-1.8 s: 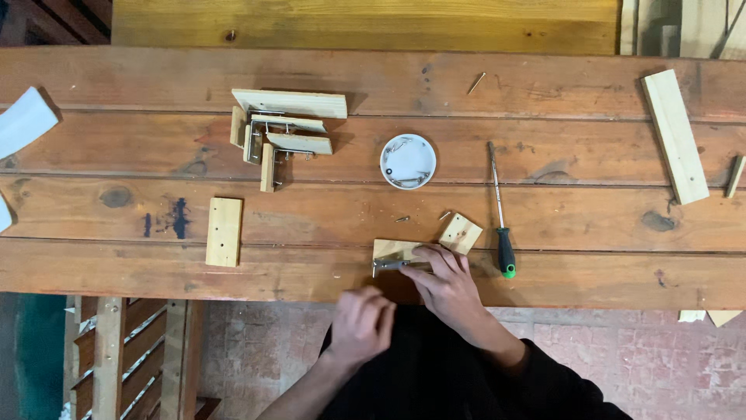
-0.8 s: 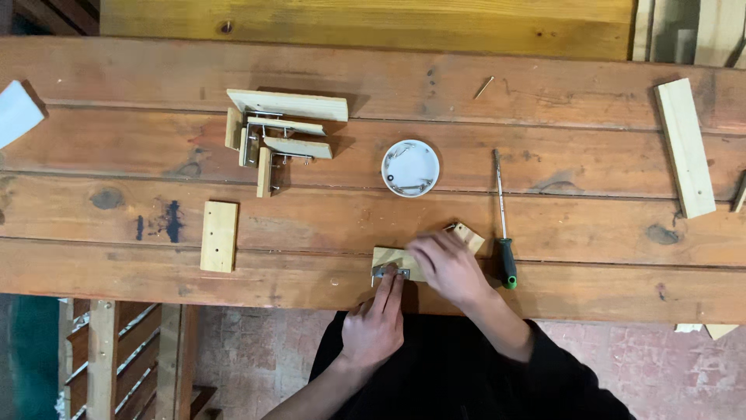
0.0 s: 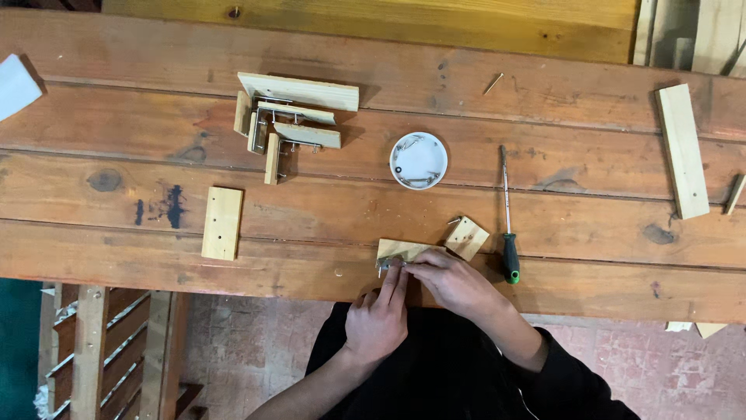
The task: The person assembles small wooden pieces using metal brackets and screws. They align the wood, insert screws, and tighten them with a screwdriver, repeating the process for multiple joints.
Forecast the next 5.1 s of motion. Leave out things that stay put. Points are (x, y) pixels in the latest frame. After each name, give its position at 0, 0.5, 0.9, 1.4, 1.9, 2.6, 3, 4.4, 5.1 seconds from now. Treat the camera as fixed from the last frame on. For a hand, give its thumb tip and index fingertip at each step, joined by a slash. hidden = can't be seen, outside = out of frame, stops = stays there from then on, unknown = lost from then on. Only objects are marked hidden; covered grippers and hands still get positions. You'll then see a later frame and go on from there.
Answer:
screwdriver with black and green handle: (508, 224) (508, 224) (508, 224) (508, 224) (508, 224) (505, 225) (564, 281) (464, 304) (457, 308)
left hand: (396, 299)/(404, 266) (397, 300)/(404, 267) (399, 301)/(405, 267) (399, 300)/(408, 265) (405, 298)/(416, 264) (407, 294)/(417, 263) stops
right hand: (413, 276)/(403, 268) (411, 273)/(410, 272) (413, 268)/(411, 266) (412, 267)/(410, 264) (415, 268)/(410, 266) (496, 260)/(517, 248) (581, 322)/(603, 312) (475, 335)/(469, 315) (464, 349)/(457, 332)

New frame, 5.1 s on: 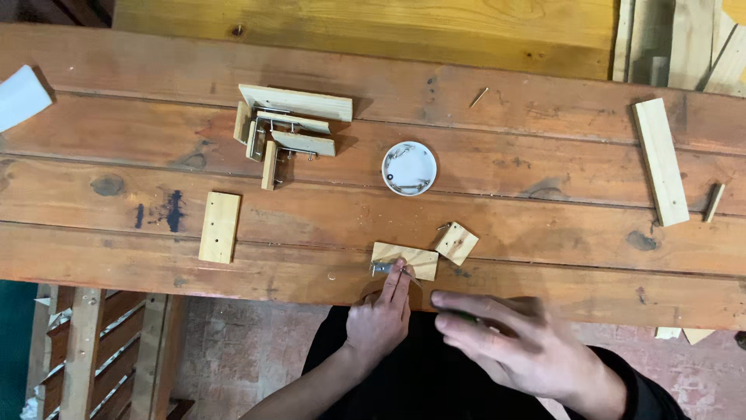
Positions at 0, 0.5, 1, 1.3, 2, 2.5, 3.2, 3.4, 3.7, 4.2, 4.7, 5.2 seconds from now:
screwdriver with black and green handle: (441, 301) (433, 296) (436, 287) (442, 289) (434, 301) (435, 300) (429, 294) (428, 296) (425, 299) (434, 314) (488, 239) (495, 228)
left hand: (400, 294)/(406, 265) (401, 296)/(406, 267) (400, 296)/(406, 267) (399, 296)/(405, 267) (399, 295)/(407, 267) (399, 297)/(406, 267) (401, 296)/(407, 268) (403, 295)/(407, 268) (401, 297)/(407, 267) (403, 300)/(408, 266) (409, 293)/(412, 263) (398, 296)/(407, 283)
right hand: (449, 342)/(440, 323) (443, 339)/(439, 309) (451, 327)/(439, 300) (455, 324)/(454, 291) (448, 342)/(442, 316) (435, 346)/(440, 311) (430, 333)/(437, 304) (422, 334)/(435, 306) (412, 335)/(444, 314) (426, 354)/(427, 311) (479, 288)/(466, 273) (455, 269)/(454, 257)

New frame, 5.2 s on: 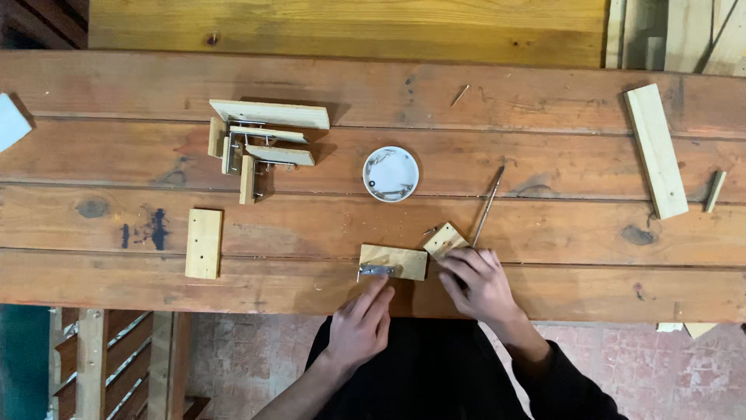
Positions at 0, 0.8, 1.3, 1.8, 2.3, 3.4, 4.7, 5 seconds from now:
screwdriver with black and green handle: (480, 229) (480, 229) (480, 229) (480, 229) (480, 229) (475, 240) (397, 316) (385, 325)
small metal screw: (429, 230) (413, 239) (398, 248) (382, 258) (364, 269) hidden (335, 291) (339, 291)
left hand: (383, 304)/(392, 290) (353, 292)/(357, 282) (368, 278)/(362, 255) (368, 272)/(369, 261) (367, 274)/(367, 263) (376, 276)/(371, 273) stops
right hand: (440, 274)/(439, 261) (421, 236)/(424, 233) (418, 243)/(417, 238) (379, 269)/(376, 274) (373, 272)/(374, 278) (470, 287)/(444, 278) (431, 343)/(410, 318) (401, 351)/(396, 331)

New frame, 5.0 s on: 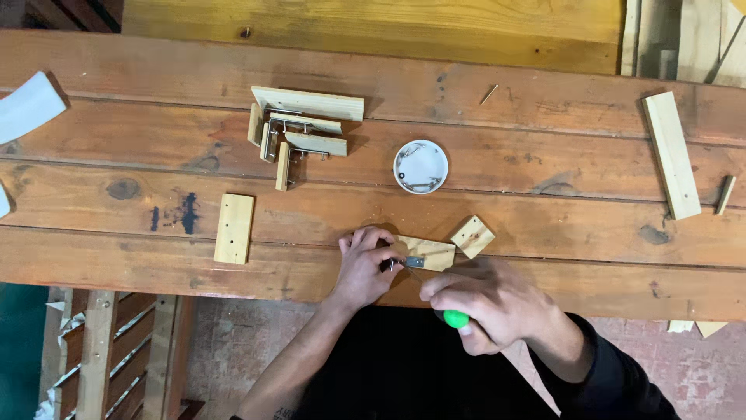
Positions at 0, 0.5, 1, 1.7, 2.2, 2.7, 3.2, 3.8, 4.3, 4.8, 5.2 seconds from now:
screwdriver with black and green handle: (438, 301) (432, 281) (431, 269) (426, 282) (425, 283) (427, 284) (425, 278) (438, 285) (425, 298) (433, 284) (432, 289)
right hand: (457, 324)/(442, 311) (445, 299)/(436, 274) (443, 287)/(437, 256) (447, 307)/(431, 284) (447, 313)/(429, 292) (430, 321)/(437, 291) (454, 299)/(436, 286) (445, 324)/(474, 299) (433, 333)/(427, 315) (428, 317)/(460, 289) (456, 314)/(434, 299)

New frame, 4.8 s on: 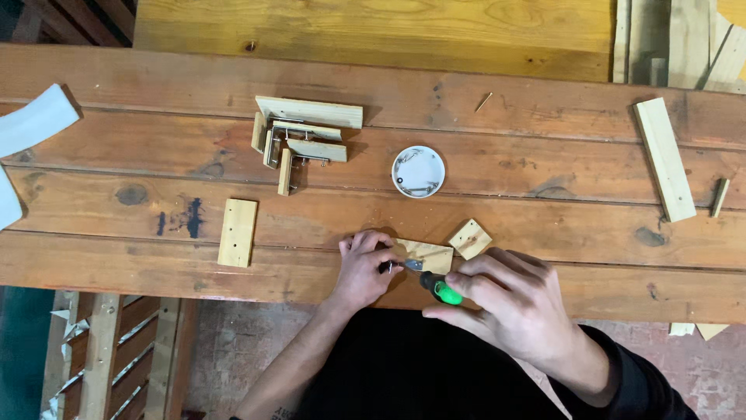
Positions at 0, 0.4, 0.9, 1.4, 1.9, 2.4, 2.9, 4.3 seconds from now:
screwdriver with black and green handle: (428, 280) (426, 283) (428, 284) (433, 277) (424, 287) (416, 280) (416, 284) (470, 212)
small metal screw: (403, 264) (406, 266) (405, 265) (404, 264) (405, 263) (402, 263) (403, 265) (411, 251)
left hand: (403, 269)/(400, 265) (402, 269)/(401, 265) (402, 269)/(401, 265) (402, 270)/(401, 266) (402, 269)/(402, 266) (400, 270)/(401, 265) (402, 270)/(402, 265) (405, 247)/(425, 233)
right hand: (424, 314)/(455, 286) (450, 309)/(428, 294) (428, 323)/(434, 297) (448, 312)/(456, 283) (433, 320)/(426, 301) (414, 320)/(425, 286) (411, 331)/(434, 291) (464, 257)/(485, 228)

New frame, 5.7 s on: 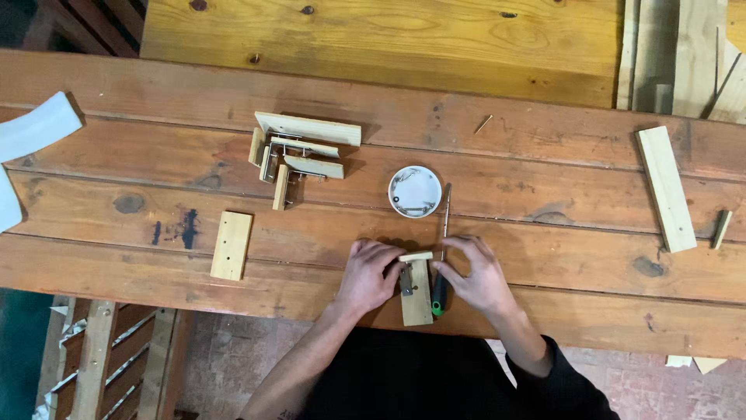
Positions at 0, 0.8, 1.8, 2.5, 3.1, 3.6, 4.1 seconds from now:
rectangular wooden piece: (416, 293) (429, 275) (445, 292) (446, 291) (445, 286) (431, 288) (429, 286)
metal angle bracket: (406, 278) (399, 254) (410, 273) (417, 279) (414, 276) (405, 279) (403, 278)
small square wooden piece: (416, 257) (403, 240) (400, 253) (405, 261) (406, 261) (400, 264) (397, 263)
left hand: (402, 263)/(405, 253) (398, 257)/(393, 252) (400, 266)/(400, 260) (389, 265)/(399, 269) (396, 275)/(401, 270) (394, 276)/(399, 274) (394, 277)/(389, 274)
right hand: (435, 265)/(441, 241) (415, 294)/(431, 241) (415, 291)/(430, 252) (414, 289)/(434, 259) (416, 284)/(434, 258) (408, 287)/(420, 257) (402, 286)/(411, 257)

